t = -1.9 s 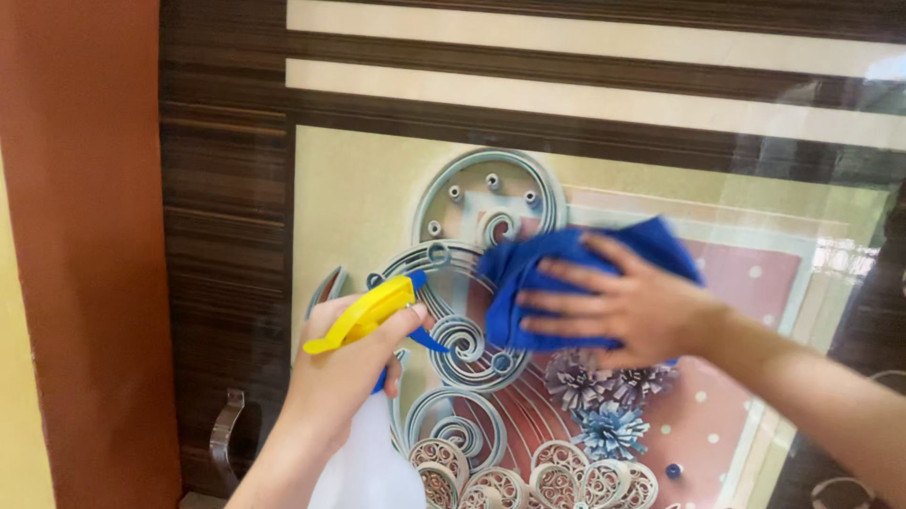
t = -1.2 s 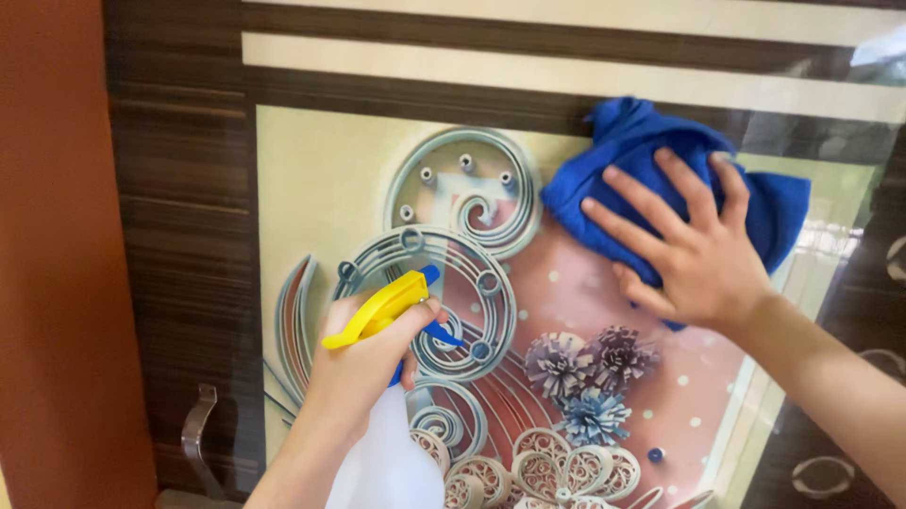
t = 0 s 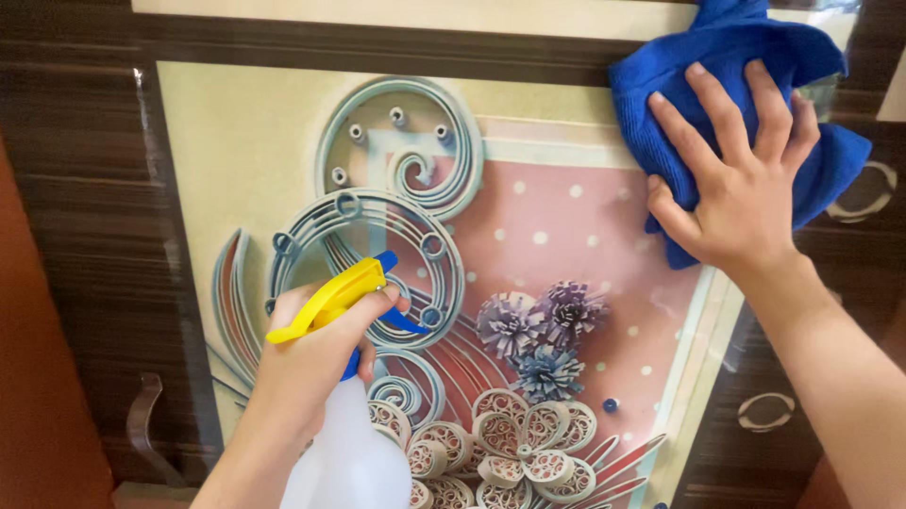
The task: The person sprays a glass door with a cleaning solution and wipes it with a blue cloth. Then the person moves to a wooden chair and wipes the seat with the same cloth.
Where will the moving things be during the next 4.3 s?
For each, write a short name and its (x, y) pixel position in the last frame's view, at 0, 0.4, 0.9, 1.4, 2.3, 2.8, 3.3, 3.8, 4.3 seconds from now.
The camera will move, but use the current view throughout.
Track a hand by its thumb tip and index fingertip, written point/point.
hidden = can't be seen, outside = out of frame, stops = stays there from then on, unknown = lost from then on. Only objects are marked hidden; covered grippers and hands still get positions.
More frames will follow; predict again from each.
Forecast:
white spray bottle with yellow and blue trigger head: (344, 410) (359, 401) (382, 405) (418, 399) (411, 415) (386, 426) (334, 447) outside outside
blue cleaning cloth: (733, 124) (748, 171) (731, 303) (845, 178) (853, 285) (671, 324) (536, 321) (453, 337) (566, 373)
left hand: (388, 295)/(386, 291) (400, 290)/(402, 278) (428, 294)/(422, 282) (459, 292)/(443, 290) (451, 309)/(448, 310) (428, 324)/(431, 328) (373, 345)/(381, 343) (362, 371)/(365, 382) (387, 393)/(388, 405)
right hand: (653, 188)/(656, 114) (658, 212)/(684, 143) (656, 321)/(683, 267) (747, 217)/(781, 148) (765, 293)/(816, 240) (601, 334)/(629, 286) (475, 336)/(492, 286) (404, 360)/(408, 312) (512, 387)/(529, 339)

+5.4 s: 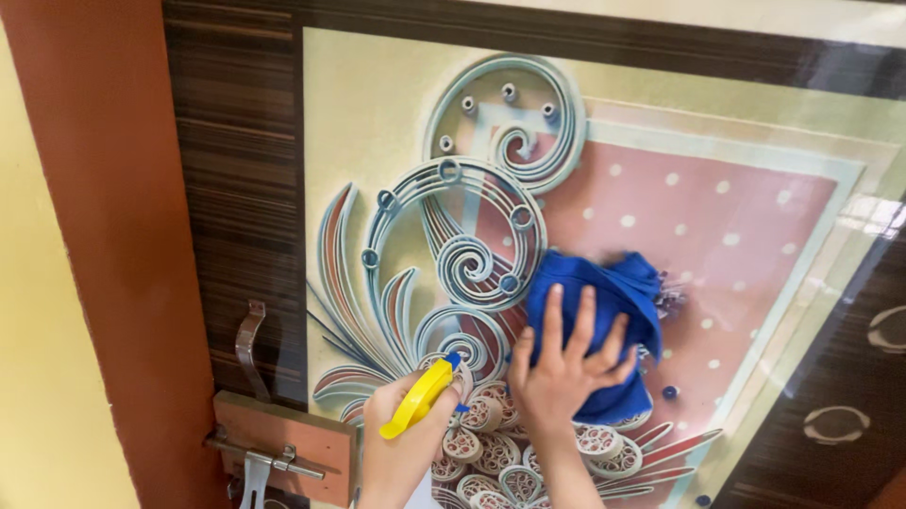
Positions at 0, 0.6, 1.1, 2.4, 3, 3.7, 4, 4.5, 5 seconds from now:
white spray bottle with yellow and blue trigger head: (416, 478) (413, 478) (431, 486) (452, 498) (355, 507) outside outside outside (433, 507)
blue cleaning cloth: (592, 332) (529, 342) (671, 394) (723, 425) (482, 371) (369, 362) (420, 384) (577, 412) (739, 458)
left hand: (457, 384)/(455, 398) (450, 383)/(447, 397) (468, 392)/(464, 399) (483, 398)/(479, 403) (387, 406)/(384, 417) (304, 410)/(307, 419) (324, 413)/(323, 432) (408, 418)/(403, 419) (466, 417)/(461, 422)
right hand: (531, 327)/(557, 290) (481, 352)/(489, 314) (610, 390)/(635, 355) (655, 406)/(697, 379) (442, 391)/(437, 354) (347, 403)/(323, 364) (391, 416)/(370, 380) (531, 435)/(528, 398) (674, 451)/(695, 421)

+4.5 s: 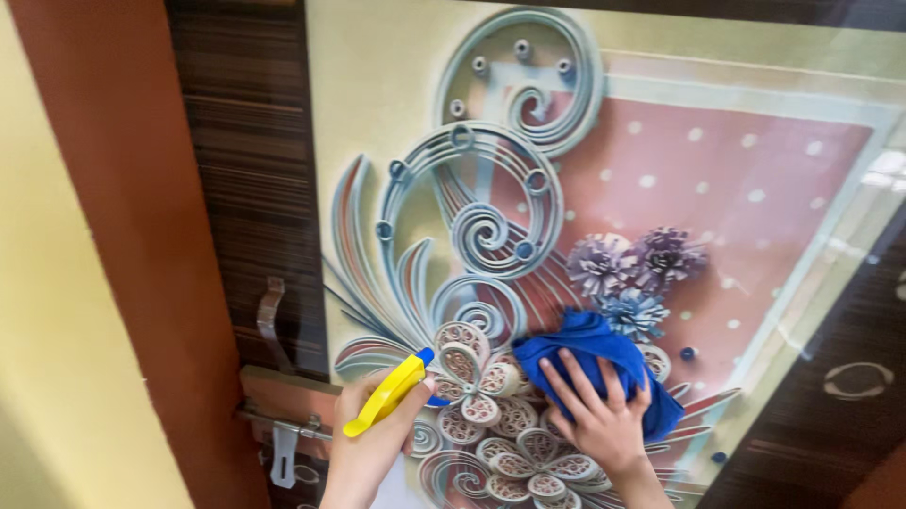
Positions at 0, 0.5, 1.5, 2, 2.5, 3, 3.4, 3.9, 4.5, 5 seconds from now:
white spray bottle with yellow and blue trigger head: (396, 474) (458, 466) (380, 420) (288, 425) (251, 436) (252, 460) (276, 451) (302, 417) (345, 423) (325, 431)
blue cleaning cloth: (595, 375) (757, 414) (703, 242) (504, 199) (402, 239) (431, 333) (502, 220) (586, 76) (498, 202) (527, 223)
left hand: (430, 383)/(425, 384) (486, 381)/(481, 386) (404, 323)/(403, 333) (315, 322)/(317, 336) (286, 334)/(289, 342) (294, 354)/(299, 357) (318, 339)/(321, 347) (346, 302)/(348, 310) (385, 304)/(389, 307) (366, 313)/(367, 324)
right hand: (550, 398)/(546, 363) (692, 410)/(713, 380) (628, 242)/(667, 198) (448, 212)/(456, 157) (366, 273)/(351, 225) (403, 369)/(380, 330) (459, 258)/(452, 207) (513, 102)/(524, 18) (452, 242)/(443, 188) (479, 256)/(471, 203)

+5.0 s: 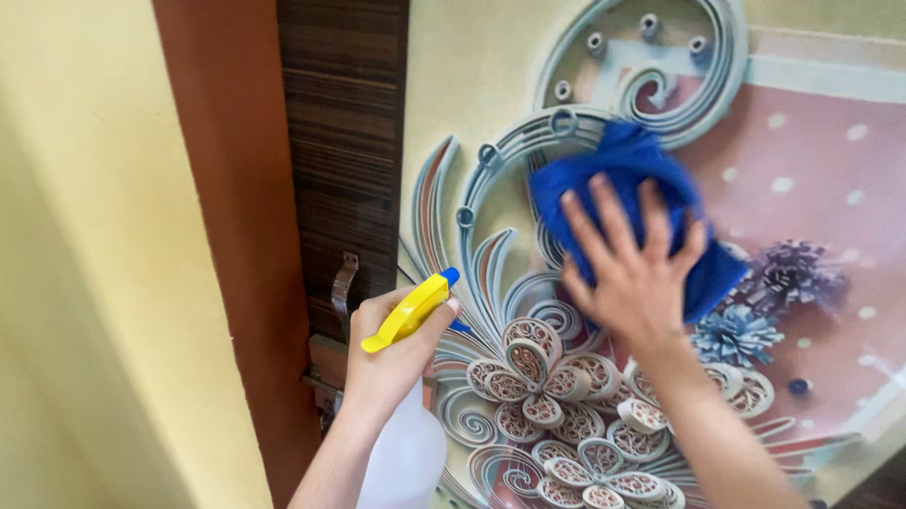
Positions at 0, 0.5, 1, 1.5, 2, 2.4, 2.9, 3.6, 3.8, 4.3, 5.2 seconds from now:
white spray bottle with yellow and blue trigger head: (406, 417) (368, 395) (325, 401) (323, 410) (357, 405) (423, 389) (476, 410) (411, 478) outside outside outside
blue cleaning cloth: (630, 223) (651, 35) (437, 133) (423, 231) (533, 158) (814, 103) outside (635, 224) (526, 294) (403, 434) (348, 457)
left hand: (454, 303)/(452, 314) (405, 284)/(405, 298) (363, 293)/(365, 303) (366, 305)/(369, 312) (400, 302)/(400, 315) (466, 288)/(462, 297) (517, 303)/(513, 308) (425, 341)/(423, 358) (368, 376)/(367, 390) (269, 411)/(267, 420) (226, 407)/(231, 417)
right hand: (569, 254)/(569, 197) (570, 59)/outside (396, 188)/(376, 120) (396, 279)/(372, 224) (481, 214)/(468, 144) (699, 144)/(734, 73) outside (601, 254)/(602, 214) (500, 315)/(493, 268) (392, 406)/(387, 376) (345, 413)/(360, 422)

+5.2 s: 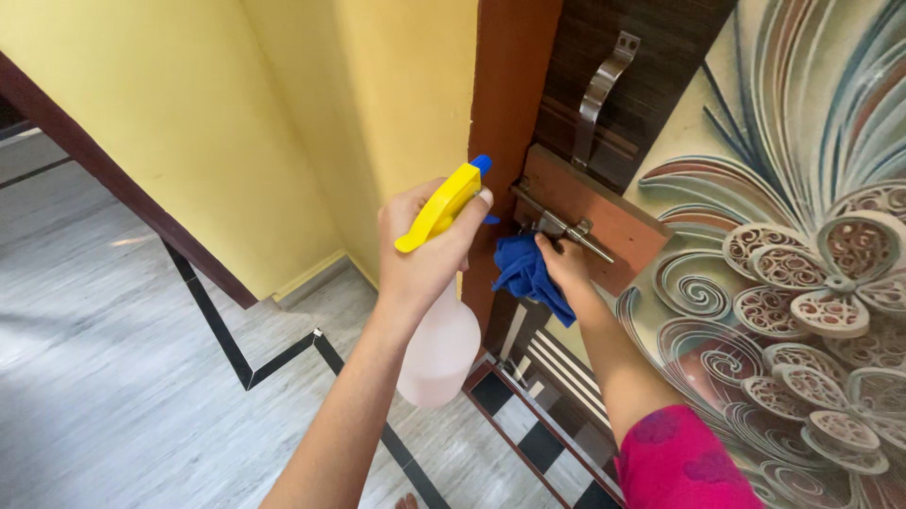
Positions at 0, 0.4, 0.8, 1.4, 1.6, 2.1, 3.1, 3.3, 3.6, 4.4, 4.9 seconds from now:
white spray bottle with yellow and blue trigger head: (440, 311) (439, 316) (444, 316) (373, 357) (323, 382) (152, 398) outside outside outside outside outside
blue cleaning cloth: (531, 276) (530, 275) (531, 280) (503, 303) (508, 312) (360, 294) outside outside outside outside outside
left hand: (485, 194)/(483, 206) (480, 202)/(477, 215) (484, 202)/(483, 214) (387, 224)/(393, 240) (324, 244)/(334, 258) (120, 263)/(140, 272) outside outside outside outside outside
right hand: (538, 236)/(547, 249) (538, 237)/(547, 256) (539, 240)/(544, 260) (505, 263)/(513, 276) (502, 270)/(507, 293) (333, 269)/(344, 281) outside outside outside outside outside

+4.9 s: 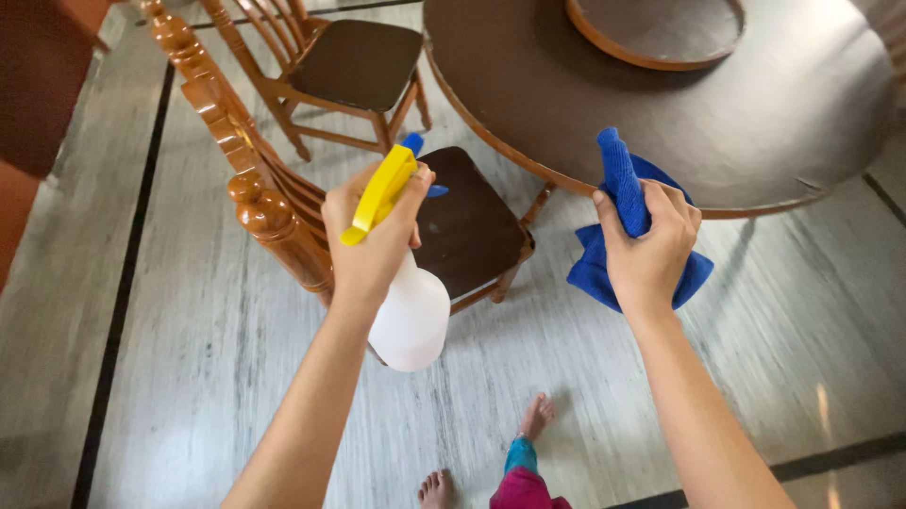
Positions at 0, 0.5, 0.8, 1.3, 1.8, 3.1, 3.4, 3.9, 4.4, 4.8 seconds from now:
white spray bottle with yellow and blue trigger head: (403, 280) (429, 227) (432, 249) (428, 251) (431, 258) (421, 274) (418, 256) (409, 221) stops
blue cleaning cloth: (636, 226) (520, 217) (506, 223) (490, 228) (502, 216) (429, 227) (413, 237) (471, 204) (491, 208) (491, 206)
left hand: (425, 171)/(425, 176) (418, 171)/(421, 179) (426, 204)/(427, 212) (428, 209)/(428, 216) (438, 223)/(438, 230) (424, 251)/(421, 253) (415, 234)/(412, 236) (412, 193)/(410, 198) (425, 178)/(423, 184) (424, 178)/(423, 185)
right hand: (598, 196)/(623, 188) (491, 209)/(500, 202) (482, 216)/(493, 213) (472, 243)/(472, 221) (481, 232)/(486, 212) (411, 249)/(408, 225) (406, 266)/(394, 240) (453, 223)/(452, 202) (469, 220)/(475, 200) (468, 219)/(474, 198)

